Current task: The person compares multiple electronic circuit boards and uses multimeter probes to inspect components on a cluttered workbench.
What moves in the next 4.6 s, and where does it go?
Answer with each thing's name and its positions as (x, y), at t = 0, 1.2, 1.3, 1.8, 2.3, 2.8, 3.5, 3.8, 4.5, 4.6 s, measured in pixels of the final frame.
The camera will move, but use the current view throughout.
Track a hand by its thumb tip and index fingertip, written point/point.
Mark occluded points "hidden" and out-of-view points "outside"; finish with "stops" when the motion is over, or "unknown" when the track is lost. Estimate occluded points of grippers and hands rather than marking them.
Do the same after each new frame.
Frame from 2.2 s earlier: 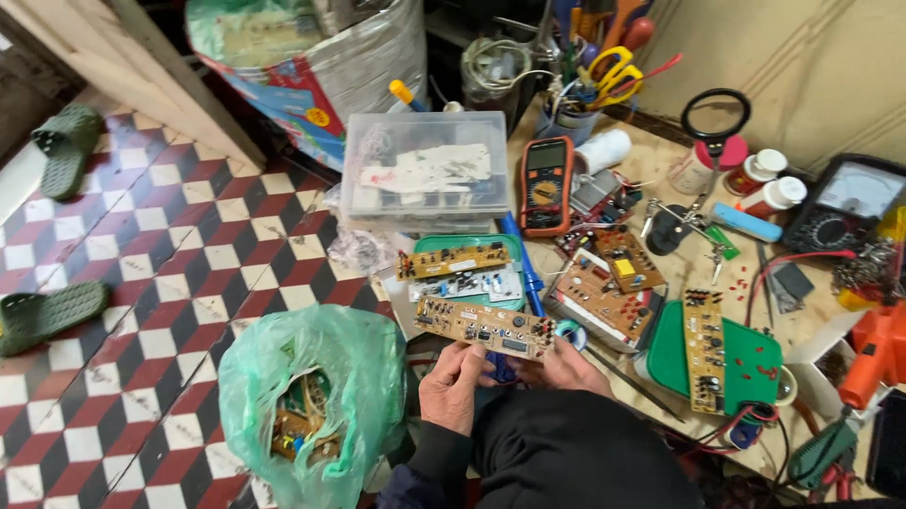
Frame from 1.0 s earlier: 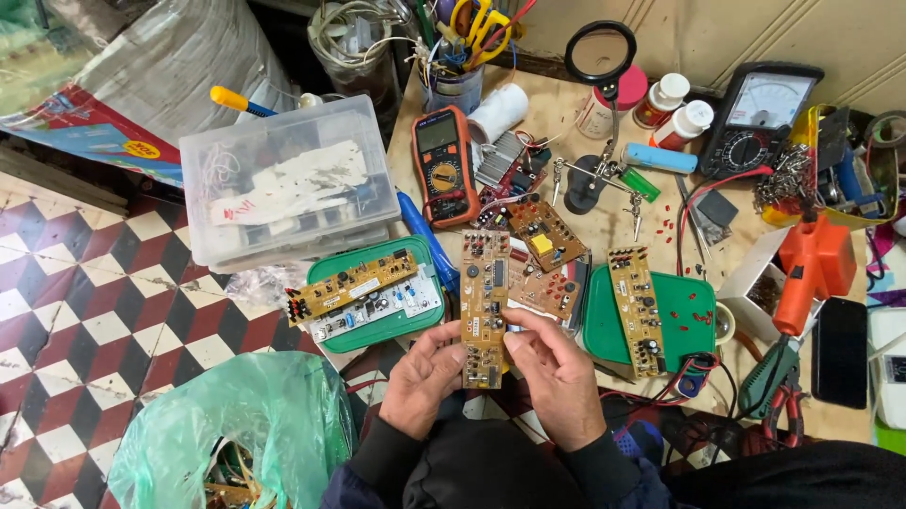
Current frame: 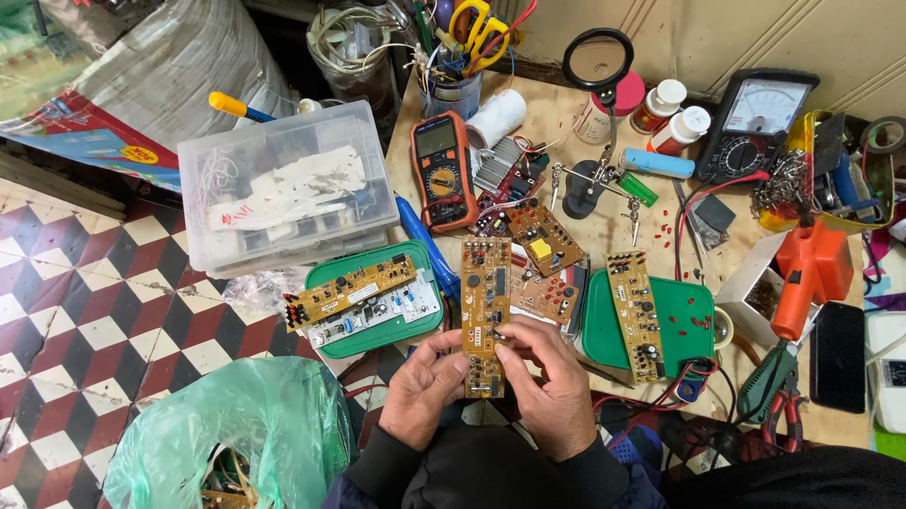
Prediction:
long brown circuit board with green back: (486, 317) (482, 317) (482, 317) (480, 319) (464, 345) (457, 348) (461, 346) (468, 346) (501, 319) (535, 326)
left hand: (464, 363)/(468, 339) (464, 364)/(466, 341) (464, 365)/(466, 341) (467, 364)/(468, 343) (460, 350)/(464, 329) (455, 351)/(460, 329) (457, 352)/(467, 326) (463, 352)/(473, 332) (493, 328)/(480, 313) (526, 327)/(508, 302)
right hand: (502, 351)/(498, 330) (506, 346)/(510, 321) (506, 345)/(512, 322) (508, 345)/(515, 323) (490, 364)/(494, 338) (481, 365)/(468, 346) (484, 361)/(473, 330) (490, 362)/(476, 333) (530, 374)/(530, 329) (561, 387)/(560, 339)

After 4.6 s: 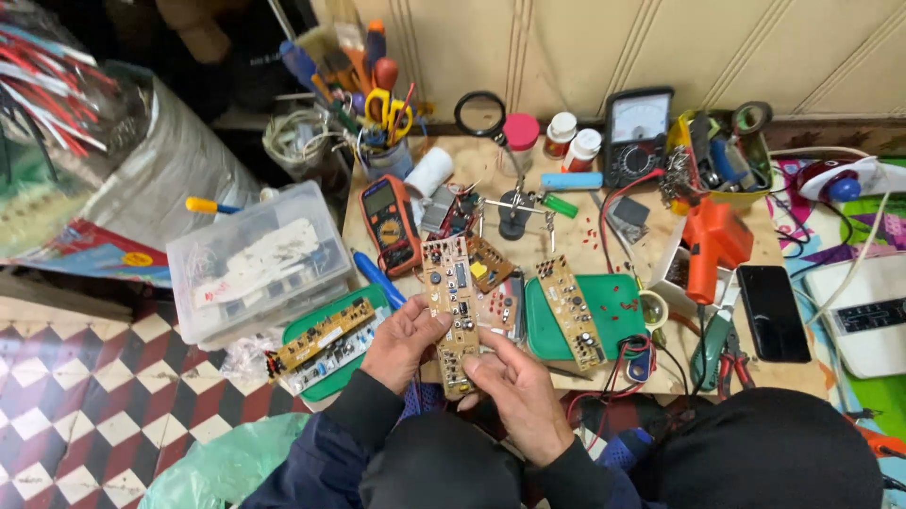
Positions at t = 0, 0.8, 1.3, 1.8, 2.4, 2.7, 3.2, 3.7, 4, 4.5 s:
long brown circuit board with green back: (453, 315) (584, 292) (508, 310) (462, 324) stops
left hand: (447, 319)/(435, 301) (572, 320)/(547, 286) (482, 322)/(475, 308) (446, 343)/(442, 329) stops
right hand: (469, 360)/(479, 324) (616, 365)/(600, 321) (544, 370)/(536, 329) (490, 368)/(488, 337) (481, 363)/(482, 331) (485, 366)/(485, 331) stops

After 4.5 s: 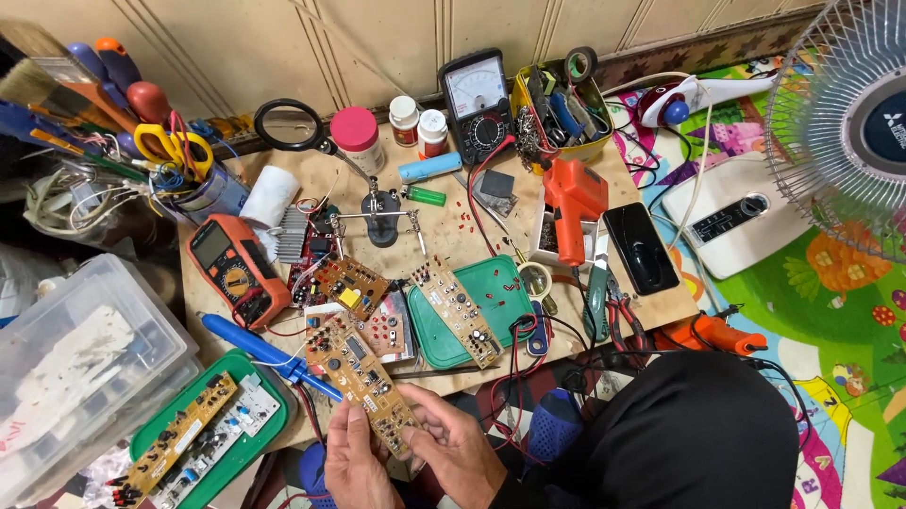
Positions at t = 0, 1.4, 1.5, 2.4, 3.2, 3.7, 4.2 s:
left hand: (354, 410)/(349, 398) (356, 414)/(359, 401) (356, 414)/(360, 402) (357, 413)/(367, 406) (354, 417)/(364, 405) (352, 418)/(357, 406) (361, 412)/(351, 409)

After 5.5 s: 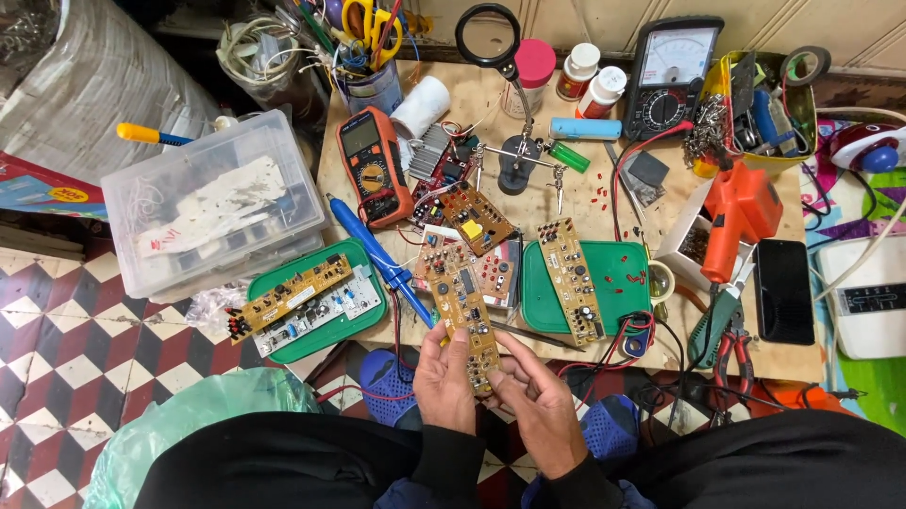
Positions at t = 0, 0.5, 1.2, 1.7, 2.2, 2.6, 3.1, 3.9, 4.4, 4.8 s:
long brown circuit board with green back: (463, 317) (490, 313) (493, 316) (493, 317) (492, 319) (494, 320) (499, 323) (501, 328) (487, 322) (466, 315)
left hand: (459, 335)/(454, 323) (486, 346)/(482, 335) (488, 348)/(484, 335) (488, 349)/(483, 335) (488, 347)/(482, 332) (487, 346)/(481, 331) (486, 344)/(480, 324) (491, 346)/(480, 324) (477, 340)/(474, 331) (462, 337)/(459, 329)
right hand: (496, 373)/(496, 331) (520, 354)/(520, 329) (524, 354)/(523, 332) (525, 354)/(523, 331) (519, 359)/(519, 329) (524, 355)/(522, 330) (527, 355)/(522, 338) (527, 352)/(520, 346) (534, 349)/(519, 338) (523, 364)/(513, 345)

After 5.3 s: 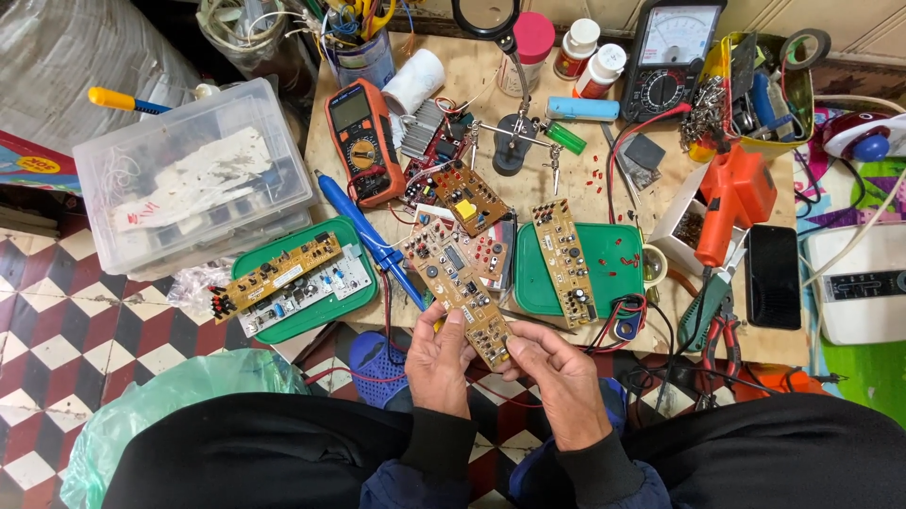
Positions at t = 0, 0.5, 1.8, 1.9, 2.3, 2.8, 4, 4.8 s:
left hand: (455, 316)/(450, 308) (455, 317)/(452, 305) (453, 310)/(440, 283) (446, 309)/(449, 289) (425, 318)/(449, 287) (424, 318)/(462, 293) (481, 326)/(462, 292) (489, 328)/(483, 311)
right hand: (514, 346)/(505, 326) (513, 345)/(503, 328) (497, 356)/(497, 336) (483, 365)/(487, 339) (472, 374)/(477, 353) (473, 375)/(477, 357) (502, 355)/(494, 322) (503, 348)/(493, 322)

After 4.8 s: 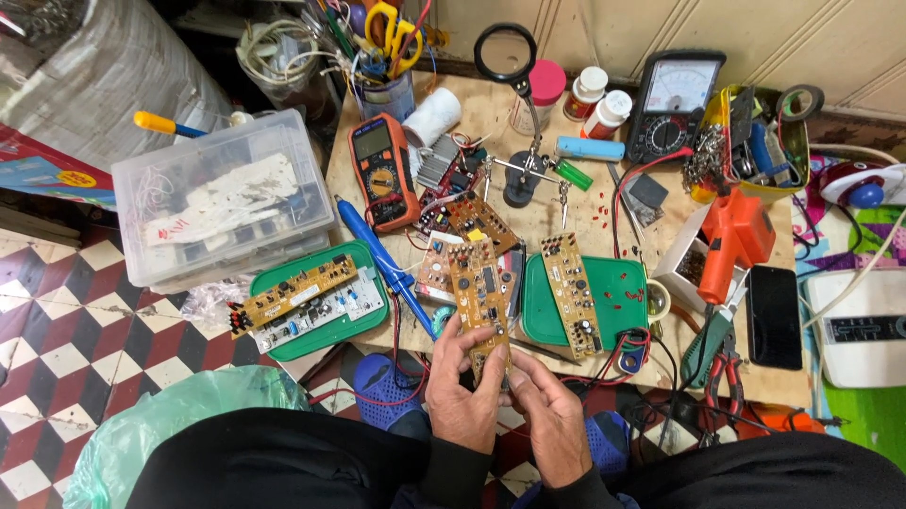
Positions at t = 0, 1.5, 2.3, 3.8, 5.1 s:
long brown circuit board with green back: (481, 314) (478, 315) (476, 317) (500, 307) (496, 309)
left hand: (499, 351)/(494, 334) (492, 348)/(494, 334) (487, 346)/(475, 328) (480, 343)/(486, 326) (484, 345)/(484, 333)
right hand: (512, 371)/(502, 346) (512, 373)/(502, 349) (509, 377)/(501, 351) (506, 386)/(509, 354) (503, 389)/(504, 355)

